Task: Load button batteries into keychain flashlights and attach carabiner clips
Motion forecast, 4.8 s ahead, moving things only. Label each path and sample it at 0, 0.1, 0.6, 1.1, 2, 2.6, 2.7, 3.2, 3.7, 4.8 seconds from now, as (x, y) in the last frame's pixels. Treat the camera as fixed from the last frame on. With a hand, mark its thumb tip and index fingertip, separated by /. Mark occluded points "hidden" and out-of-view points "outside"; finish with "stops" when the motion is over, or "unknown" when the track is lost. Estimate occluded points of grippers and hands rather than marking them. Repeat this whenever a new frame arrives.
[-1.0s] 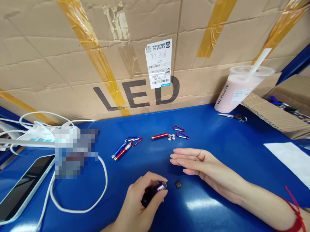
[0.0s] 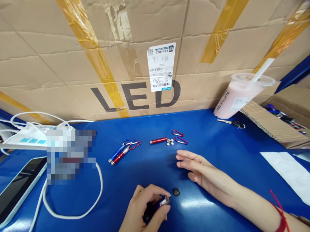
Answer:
purple keychain flashlight body: (156, 204) (156, 204) (156, 206) (156, 205) (154, 201) (152, 198) (152, 197) (150, 196) (151, 194) (152, 197)
right hand: (179, 160)/(172, 153) (178, 162)/(173, 154) (177, 169)/(176, 156) (179, 172)/(179, 158) (178, 170)/(179, 161) (178, 170)/(179, 163) (178, 171)/(179, 164) (179, 166)/(179, 161) (180, 164)/(182, 167) (179, 180)/(181, 174)

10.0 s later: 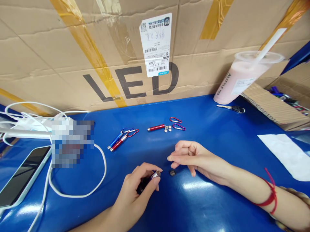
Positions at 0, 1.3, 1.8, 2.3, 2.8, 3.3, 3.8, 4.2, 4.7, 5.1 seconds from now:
small metal flashlight end cap: (172, 173) (172, 173) (169, 169) (166, 170) (163, 162) (165, 167) (166, 164) (167, 162) (169, 160) (169, 160)
right hand: (171, 158)/(175, 156) (168, 183)/(166, 173) (165, 177)/(163, 168) (168, 169)/(162, 172) (165, 168)/(161, 159) (166, 170)/(159, 166) (168, 166)/(161, 166) (171, 163)/(160, 160) (171, 161)/(161, 160) (168, 165)/(159, 161)

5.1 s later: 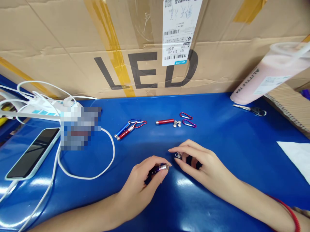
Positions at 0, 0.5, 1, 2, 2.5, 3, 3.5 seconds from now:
small metal flashlight end cap: (178, 155) (179, 157) (179, 155) (182, 157) (184, 158) (179, 161) (177, 164)
left hand: (164, 167)/(171, 168) (165, 168)/(172, 169) (165, 168)/(172, 168) (165, 168)/(172, 169) (165, 169)/(172, 170) (166, 170)/(172, 169) (168, 172)/(172, 173)
right hand: (177, 160)/(168, 155) (177, 159)/(167, 157) (177, 158)/(168, 154) (178, 160)/(166, 153) (182, 159)/(170, 149) (177, 162)/(170, 154) (181, 162)/(174, 145)

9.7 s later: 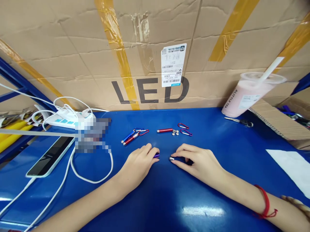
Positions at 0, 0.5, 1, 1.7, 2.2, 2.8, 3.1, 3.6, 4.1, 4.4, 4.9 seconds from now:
purple keychain flashlight body: (154, 156) (157, 156) (163, 162) (165, 168) (168, 173) (169, 172) (170, 171) (165, 166) (165, 168) (167, 171) (169, 170)
small metal flashlight end cap: (171, 159) (174, 156) (182, 157) (174, 170) (175, 175) (176, 177) (175, 175) (172, 164) (172, 166) (174, 170) (174, 171)
left hand: (157, 158)/(158, 155) (156, 156)/(162, 158) (165, 162)/(169, 162) (170, 169)/(172, 171) (171, 175)/(177, 176) (165, 177)/(176, 172) (166, 172)/(178, 168) (167, 166)/(175, 167) (169, 170)/(176, 173) (169, 173)/(172, 177) (170, 172)/(171, 181)
right hand: (173, 157)/(172, 157) (176, 158)/(176, 160) (186, 157)/(184, 160) (178, 166)/(178, 171) (172, 172)/(177, 179) (172, 177)/(178, 182) (171, 174)/(179, 182) (176, 163)/(175, 167) (177, 164)/(175, 170) (172, 166)/(176, 174) (173, 169)/(175, 174)

